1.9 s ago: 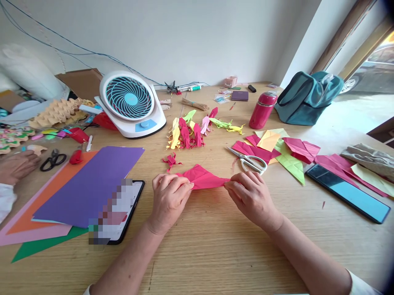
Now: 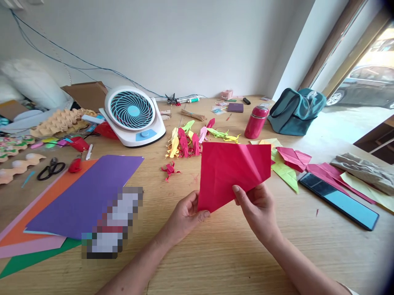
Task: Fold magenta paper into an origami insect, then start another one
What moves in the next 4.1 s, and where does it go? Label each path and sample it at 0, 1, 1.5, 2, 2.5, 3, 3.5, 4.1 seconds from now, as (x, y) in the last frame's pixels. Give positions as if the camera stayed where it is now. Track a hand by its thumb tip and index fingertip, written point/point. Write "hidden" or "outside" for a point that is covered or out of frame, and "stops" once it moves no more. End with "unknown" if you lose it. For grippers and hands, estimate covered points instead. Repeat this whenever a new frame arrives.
magenta origami paper: (231, 172) (226, 246) (200, 212) (211, 231) (210, 229) (211, 213) (209, 211) (208, 211)
right hand: (235, 185)/(240, 188) (215, 209)/(210, 199) (234, 187)/(229, 185) (235, 250)/(218, 234) (237, 251)/(221, 237) (231, 229)/(228, 233) (225, 216)/(225, 213) (222, 214)/(225, 212)

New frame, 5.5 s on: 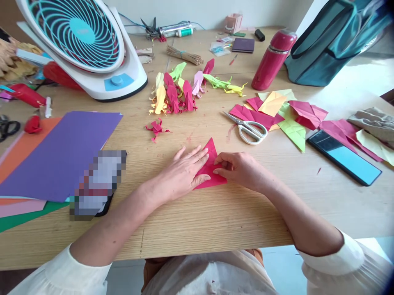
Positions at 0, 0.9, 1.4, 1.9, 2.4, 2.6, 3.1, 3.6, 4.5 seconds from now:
left hand: (210, 177)/(214, 156) (212, 173)/(207, 169) (209, 171)/(203, 168) stops
right hand: (217, 171)/(217, 170) (222, 159)/(215, 164) (222, 166)/(216, 166) (219, 175)/(213, 165) (220, 175)/(217, 164) (221, 178)/(218, 166) (220, 179)/(213, 163) (220, 178)/(212, 162) (223, 178)/(211, 163)

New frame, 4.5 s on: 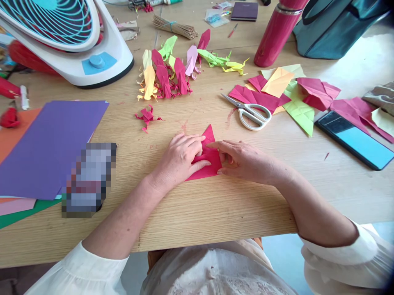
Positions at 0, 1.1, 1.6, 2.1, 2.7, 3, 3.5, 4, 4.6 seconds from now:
magenta origami paper: (207, 157) (207, 157) (206, 156) (202, 161) (191, 164) stops
left hand: (208, 161)/(199, 160) (208, 162)/(199, 159) (207, 161)/(202, 157) (197, 161)/(202, 161) (213, 233)/(203, 190) (210, 228)/(199, 187) (208, 226)/(197, 186) (209, 219)/(197, 182) (209, 220)/(197, 180)
right hand: (222, 168)/(208, 153) (224, 167)/(211, 155) (221, 168)/(213, 172) (223, 171)/(208, 173) (224, 172)/(206, 172) (224, 172)/(206, 172) (224, 172)/(206, 172) (226, 171)/(206, 172) (215, 189)/(198, 177)

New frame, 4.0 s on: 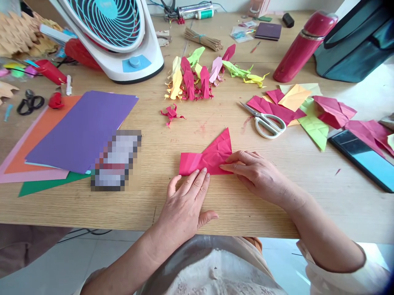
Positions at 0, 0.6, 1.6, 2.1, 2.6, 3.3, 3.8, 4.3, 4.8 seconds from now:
left hand: (219, 211)/(211, 177) (220, 212)/(211, 175) (218, 210)/(212, 176) (178, 169)/(178, 170) (183, 166)/(179, 171) (181, 167)/(179, 171) (181, 164)/(176, 170) (184, 164)/(177, 167) (185, 162)/(177, 166)
right hand: (239, 171)/(220, 169) (227, 185)/(212, 172) (235, 186)/(225, 174) (224, 184)/(210, 174) (221, 185)/(208, 173) (219, 187)/(208, 174) (217, 186)/(206, 175) (212, 186)/(201, 173) (209, 189)/(203, 178)

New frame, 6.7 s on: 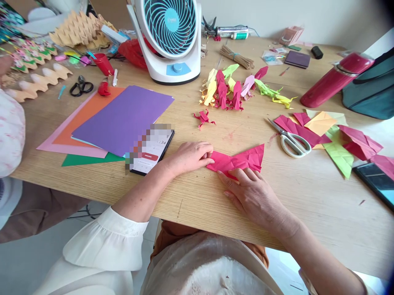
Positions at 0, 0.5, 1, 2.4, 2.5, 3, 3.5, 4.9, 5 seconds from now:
magenta origami paper: (236, 161) (237, 161) (237, 160) (252, 197) (255, 201) (241, 191) (227, 185) stops
left hand: (213, 161)/(207, 159) (212, 161)/(207, 160) (213, 160)/(206, 159) (272, 153)/(285, 154) (275, 151)/(283, 156) (258, 146)/(249, 155) (245, 144)/(240, 152) (234, 182)/(239, 162) (234, 183)/(239, 162)
right hand: (225, 190)/(219, 174) (220, 187)/(214, 171) (217, 183)/(211, 166) (266, 182)/(257, 198) (268, 183)/(259, 201) (253, 178)/(246, 191) (243, 181)/(241, 190) (242, 219)/(233, 200) (244, 218)/(233, 200)

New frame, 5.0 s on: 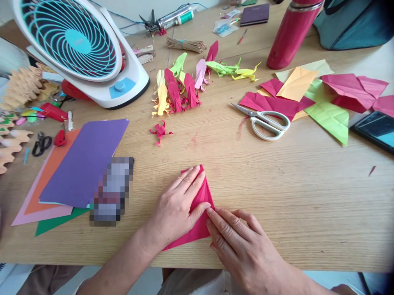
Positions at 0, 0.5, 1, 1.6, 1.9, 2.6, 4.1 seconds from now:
magenta origami paper: (197, 211) (198, 212) (200, 213) (204, 207) (204, 207) (204, 209) (202, 205)
left hand: (206, 200)/(206, 173) (209, 201)/(206, 172) (205, 194)/(206, 172) (209, 193)/(208, 171) (211, 195)/(208, 171) (207, 196)/(207, 169) (205, 203)/(202, 169)
right hand: (219, 247)/(206, 224) (220, 247)/(206, 225) (219, 249)/(208, 228) (241, 270)/(223, 249) (237, 264)/(221, 245) (230, 254)/(216, 243) (220, 203)/(214, 196)

